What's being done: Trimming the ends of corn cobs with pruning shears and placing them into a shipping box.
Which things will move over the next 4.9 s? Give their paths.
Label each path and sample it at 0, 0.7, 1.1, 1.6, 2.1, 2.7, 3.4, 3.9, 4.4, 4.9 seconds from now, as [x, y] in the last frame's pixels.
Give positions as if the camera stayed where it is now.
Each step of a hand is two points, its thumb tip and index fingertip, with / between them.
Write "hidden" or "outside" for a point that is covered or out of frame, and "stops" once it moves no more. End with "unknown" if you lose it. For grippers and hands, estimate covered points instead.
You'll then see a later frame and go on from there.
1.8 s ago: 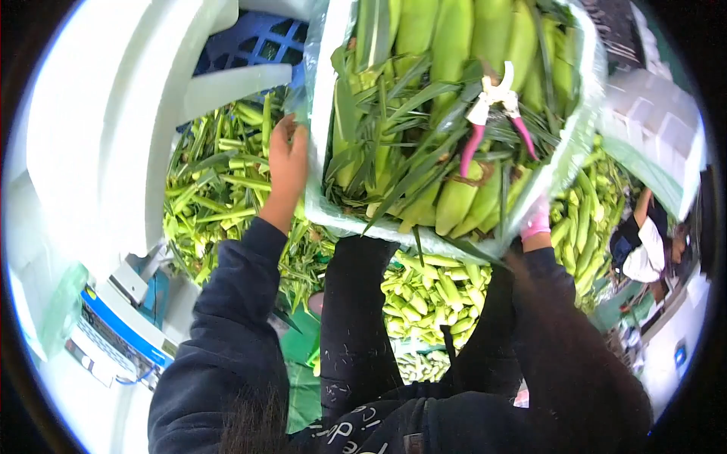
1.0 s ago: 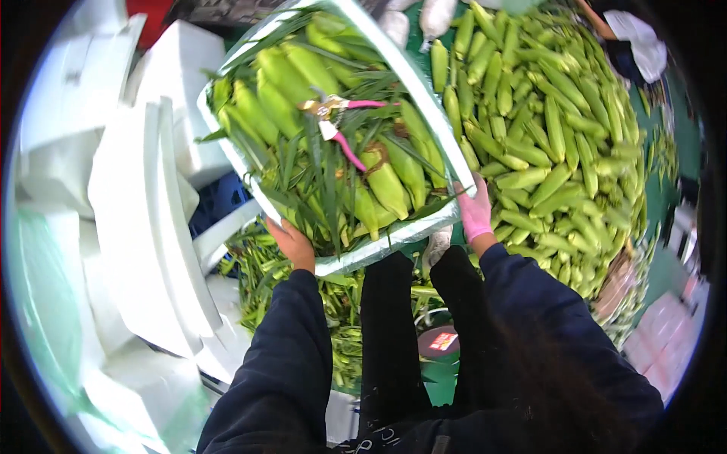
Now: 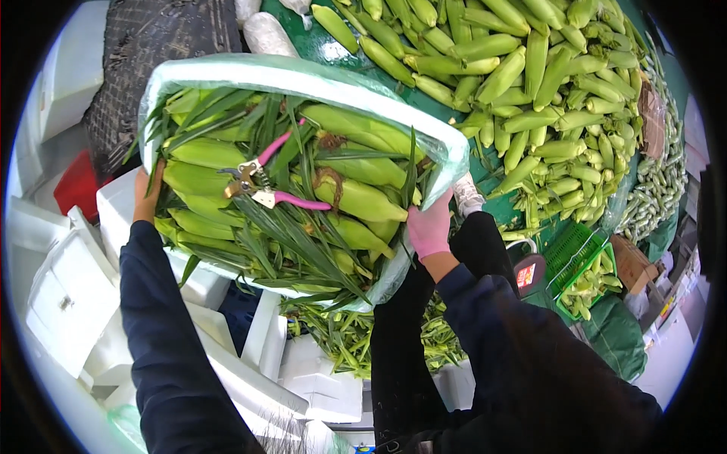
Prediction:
white foam box of corn with green plastic liner: [298, 179] [314, 158] [291, 168] [280, 170] [298, 162] [340, 165] stops
pink-handled pruning shears: [259, 184] [259, 184] [259, 184] [259, 184] [259, 184] [259, 184] [259, 184] [259, 184] [344, 125] [519, 192]
left hand: [162, 159]/[158, 159] [188, 162]/[168, 178] [181, 217]/[166, 213] [171, 194]/[159, 200] [173, 204]/[155, 205] [379, 237]/[368, 229] [546, 302]/[545, 288] [539, 279]/[536, 279] [421, 262]/[415, 261] [419, 174]/[408, 154]
right hand: [415, 208]/[445, 184] [454, 121]/[460, 108] [496, 152]/[498, 139] [534, 292]/[538, 282] [475, 186]/[476, 186] [514, 188]/[513, 184] [589, 298]/[583, 278] [539, 260]/[530, 232] [365, 124]/[356, 108] [502, 199]/[504, 185]

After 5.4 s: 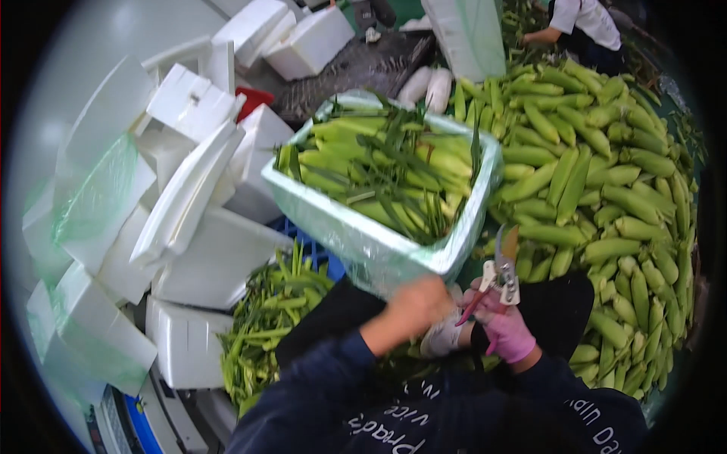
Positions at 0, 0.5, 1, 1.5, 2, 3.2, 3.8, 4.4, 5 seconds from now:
pink-handled pruning shears: [500, 281] [491, 339] [491, 336] [432, 324] [423, 346] [406, 347] [396, 356] [434, 321] [454, 330]
corn cob in green husk: hidden [381, 214] [360, 199] [325, 337] [372, 375] [348, 338] [340, 335] [377, 341] [414, 339]
left hand: [445, 308]/[440, 299] [374, 223]/[390, 204] [354, 222]/[341, 186] [319, 341]/[333, 324] [371, 391]/[387, 380] [325, 347]/[337, 335] [315, 347]/[333, 329] [349, 342]/[375, 326] [393, 327]/[423, 333]
right hand: [477, 315]/[474, 286] [481, 361]/[472, 352] [473, 362]/[469, 348] [422, 354]/[419, 319] [428, 363]/[410, 333] [392, 366]/[394, 337] [388, 380]/[379, 363] [415, 340]/[414, 331] [444, 350]/[437, 335]

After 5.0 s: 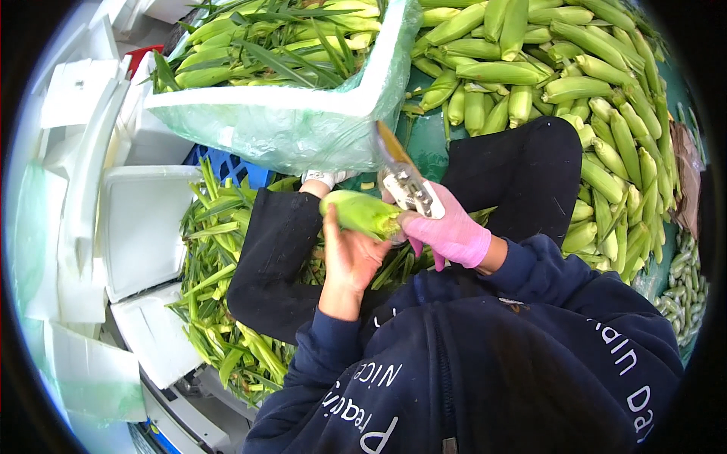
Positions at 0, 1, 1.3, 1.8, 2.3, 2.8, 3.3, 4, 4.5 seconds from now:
pink-handled pruning shears: [410, 187] [588, 101] [659, 58] [511, 153] [452, 128] [381, 180] [384, 219] [404, 255] [334, 234]
corn cob in green husk: [361, 215] [526, 110] hidden hidden hidden hidden hidden hidden hidden
corn cob in green husk: hidden hidden hidden [264, 5] [163, 155] [325, 194] [333, 257] [218, 261] [250, 246]
left hand: [330, 207]/[372, 206] [344, 86]/[353, 94] [329, 39]/[329, 29] [267, 19]/outside [127, 168]/[142, 140] [343, 230]/[311, 203] [346, 287]/[331, 247] [186, 284]/[192, 262] [226, 262]/[222, 243]
right hand: [405, 218]/[390, 199] [578, 113]/[561, 113] [643, 50]/[633, 48] [492, 163]/[490, 153] [440, 158]/[432, 128] [385, 217]/[369, 168] [389, 251]/[383, 245] [408, 259]/[401, 228] [322, 263]/[323, 247]

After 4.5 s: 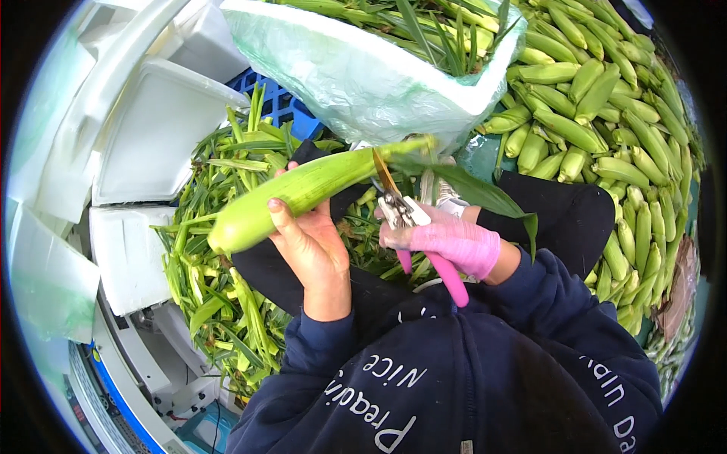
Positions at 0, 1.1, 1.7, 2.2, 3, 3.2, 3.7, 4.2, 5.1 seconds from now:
pink-handled pruning shears: [403, 213] [426, 217] [454, 207] [510, 183] [553, 206] [569, 205] [653, 236] [628, 239] [434, 218]
corn cob in green husk: [301, 193] [369, 200] [396, 213] [446, 195] [495, 226] [514, 223] [617, 194] hidden hidden
corn cob in green husk: hidden hidden hidden hidden hidden hidden hidden [416, 37] [388, 215]
left hand: [272, 201]/[264, 179] [326, 199]/[358, 188] [355, 192]/[392, 185] [394, 213]/[403, 225] [459, 193]/[464, 217] [462, 165]/[478, 189] [460, 52]/[462, 64] [412, 59]/[423, 29] [399, 238]/[373, 206]
right hand: [387, 239]/[379, 223] [422, 245]/[431, 211] [441, 236]/[438, 211] [493, 201]/[481, 184] [538, 221]/[520, 198] [562, 214]/[545, 200] [648, 233]/[646, 209] [630, 229]/[629, 218] [433, 247]/[435, 207]

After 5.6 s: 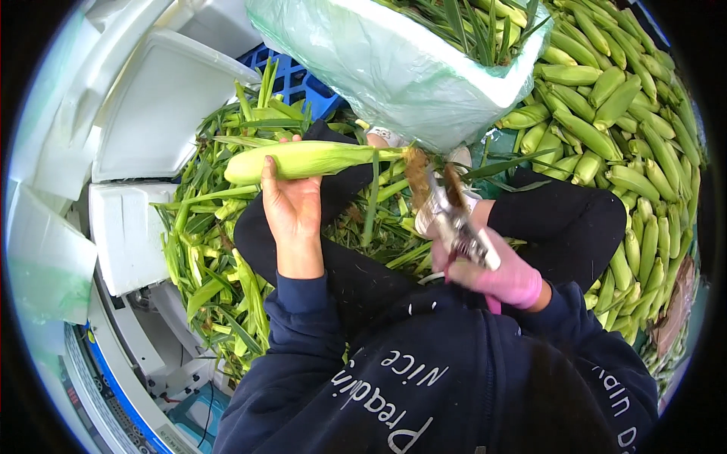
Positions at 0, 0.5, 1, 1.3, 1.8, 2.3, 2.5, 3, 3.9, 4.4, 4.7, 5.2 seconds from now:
pink-handled pruning shears: [466, 233] [409, 201] [454, 185] [475, 186] [553, 191] [692, 279] [671, 268] [634, 226] [468, 206] [471, 209] [436, 224] [449, 191]
corn cob in green husk: [304, 160] [353, 179] [374, 195] [414, 198] [499, 198] [689, 233] hidden hidden hidden hidden hidden hidden
corn cob in green husk: hidden hidden hidden hidden hidden hidden [510, 8] outside [384, 243] [355, 217] [343, 206] [330, 218]
left hand: [266, 158]/[279, 142] [315, 182]/[318, 170] [336, 179]/[366, 176] [374, 186]/[398, 200] [479, 184]/[474, 198] outside/[480, 2] [491, 7]/outside outside [372, 251]/[420, 227] [296, 226]/[302, 203] [275, 234]/[312, 176] [290, 200]/[334, 180]
right hand: [445, 270]/[433, 240] [389, 221]/[402, 194] [429, 212]/[426, 191] [457, 207]/[451, 188] [530, 208]/[517, 184] [686, 271]/[683, 257] [667, 259]/[666, 242] [628, 224]/[625, 207] [480, 228]/[446, 171] [462, 239]/[455, 224] [426, 241]/[432, 213] [436, 218]/[421, 180]

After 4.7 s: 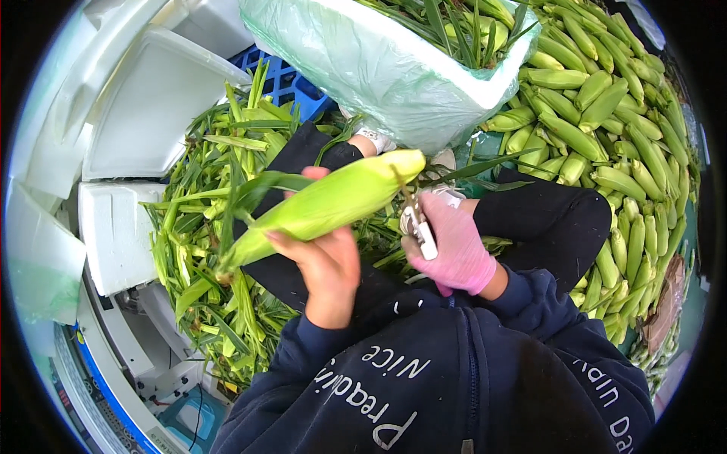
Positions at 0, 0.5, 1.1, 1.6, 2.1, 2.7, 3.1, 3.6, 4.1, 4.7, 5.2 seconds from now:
pink-handled pruning shears: [418, 222] [430, 190] [466, 175] [441, 246] [422, 235] [441, 212] [453, 204] [448, 199] [475, 197] [679, 225] [572, 220]
corn cob in green husk: [327, 204] [315, 217] [323, 217] [290, 217] [359, 253] [335, 201] [337, 204] [388, 219] [409, 218] [655, 186] hidden
left hand: [261, 231]/[297, 175] [275, 199]/[319, 180] [267, 193]/[294, 175] [255, 175]/[291, 163] [374, 241]/[381, 229] [264, 168]/[295, 160] [307, 155]/[327, 147] [414, 260]/[364, 175] [408, 259]/[382, 167] outside outside
right hand: [408, 239]/[414, 211] [418, 216]/[403, 180] [436, 195]/[435, 169] [442, 264]/[435, 226] [441, 254]/[419, 225] [417, 243]/[418, 200] [437, 239]/[427, 213] [423, 225]/[414, 212] [455, 219]/[436, 192] [668, 212]/[670, 201] [558, 225]/[561, 201]

